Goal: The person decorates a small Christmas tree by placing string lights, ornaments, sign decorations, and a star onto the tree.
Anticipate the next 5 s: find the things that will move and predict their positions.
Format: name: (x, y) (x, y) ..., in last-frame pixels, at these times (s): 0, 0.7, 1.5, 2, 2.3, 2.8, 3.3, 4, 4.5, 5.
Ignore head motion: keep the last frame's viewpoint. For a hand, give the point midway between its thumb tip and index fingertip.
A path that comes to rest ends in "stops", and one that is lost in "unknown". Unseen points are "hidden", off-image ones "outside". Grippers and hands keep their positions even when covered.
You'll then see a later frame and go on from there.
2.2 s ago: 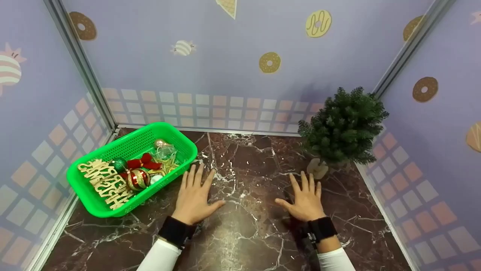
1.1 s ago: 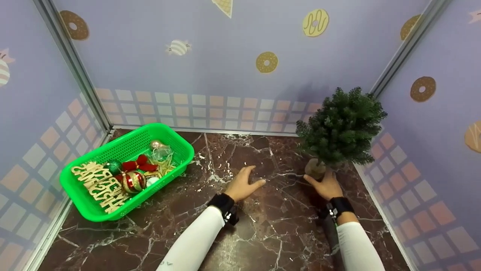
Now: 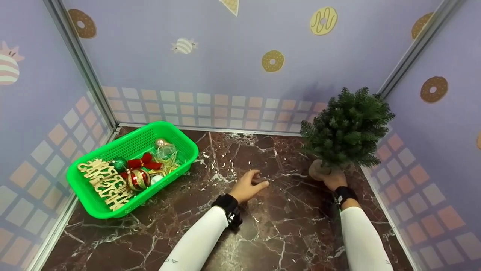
small green Christmas tree: (346, 130) (313, 132) (269, 136) (254, 140) (250, 144) (249, 148) stops
left hand: (260, 174) (252, 172) (249, 171) (238, 174) (236, 179) (235, 186) (232, 187) (200, 175) (174, 133) (172, 133)
right hand: (317, 165) (289, 167) (255, 172) (241, 175) (238, 183) (237, 189) (236, 192) stops

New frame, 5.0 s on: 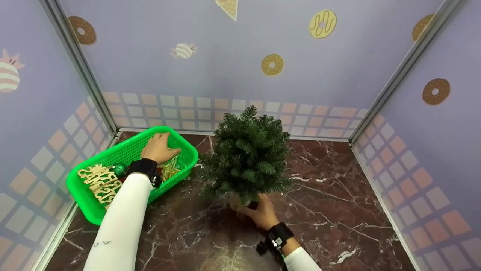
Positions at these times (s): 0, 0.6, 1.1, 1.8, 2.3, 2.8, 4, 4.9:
clear string lights with battery box: (166, 157) (166, 157) (170, 158) (175, 159) (175, 158) (171, 151) (179, 157) (213, 217)
left hand: (172, 138) (176, 134) (174, 138) (172, 154) (174, 150) (167, 138) (173, 136) (210, 206)

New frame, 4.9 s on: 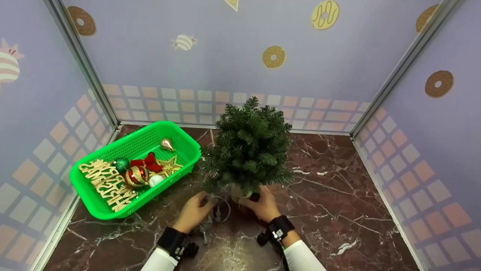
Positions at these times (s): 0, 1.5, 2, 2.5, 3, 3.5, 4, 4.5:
clear string lights with battery box: (215, 209) (219, 216) (218, 216) (220, 213) (234, 208) (236, 209) (238, 208) (243, 212)
left hand: (211, 198) (209, 202) (204, 200) (190, 192) (181, 193) (186, 191) (192, 195) (194, 197)
right hand: (240, 188) (238, 208) (227, 220) (261, 210) (313, 188) (297, 189) (251, 202) (270, 206)

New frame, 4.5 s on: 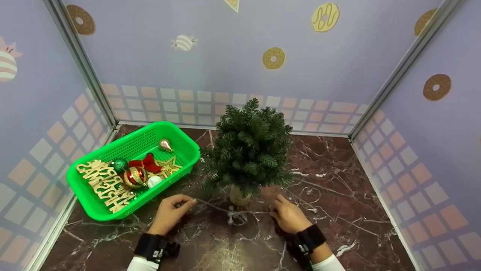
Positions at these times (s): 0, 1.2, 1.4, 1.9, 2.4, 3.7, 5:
clear string lights with battery box: (242, 214) (252, 209) (252, 209) (248, 210) (246, 209) (251, 201) (261, 201)
left hand: (193, 198) (185, 197) (186, 198) (213, 201) (213, 206) (201, 198) (192, 200)
right hand: (269, 208) (281, 199) (264, 204) (254, 209) (255, 203) (276, 193) (311, 186)

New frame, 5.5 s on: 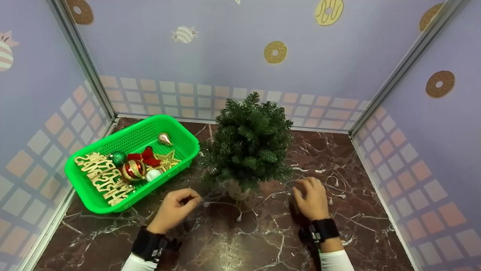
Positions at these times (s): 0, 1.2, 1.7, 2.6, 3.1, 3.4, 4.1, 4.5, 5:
clear string lights with battery box: (258, 203) (255, 194) (259, 192) (276, 182) (278, 183) (278, 182) (281, 177) (286, 176) (286, 171)
left hand: (198, 197) (194, 202) (190, 199) (206, 168) (207, 173) (214, 180) (208, 178) (206, 175) (206, 173)
right hand: (292, 182) (284, 187) (299, 184) (321, 178) (320, 176) (321, 175) (320, 165) (320, 160) (313, 151)

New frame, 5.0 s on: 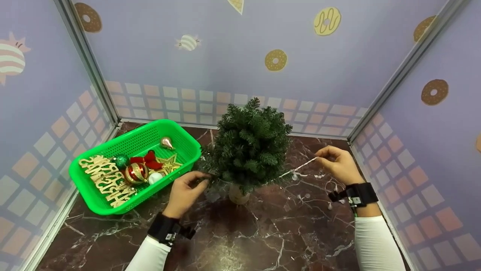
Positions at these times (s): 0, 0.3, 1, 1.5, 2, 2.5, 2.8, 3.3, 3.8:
clear string lights with battery box: (286, 175) (287, 173) (289, 170) (291, 172) (290, 172) (289, 169) (290, 165) (290, 161) (293, 138)
right hand: (312, 155) (315, 150) (319, 140) (322, 141) (328, 138) (328, 128) (326, 117) (315, 102) (300, 90)

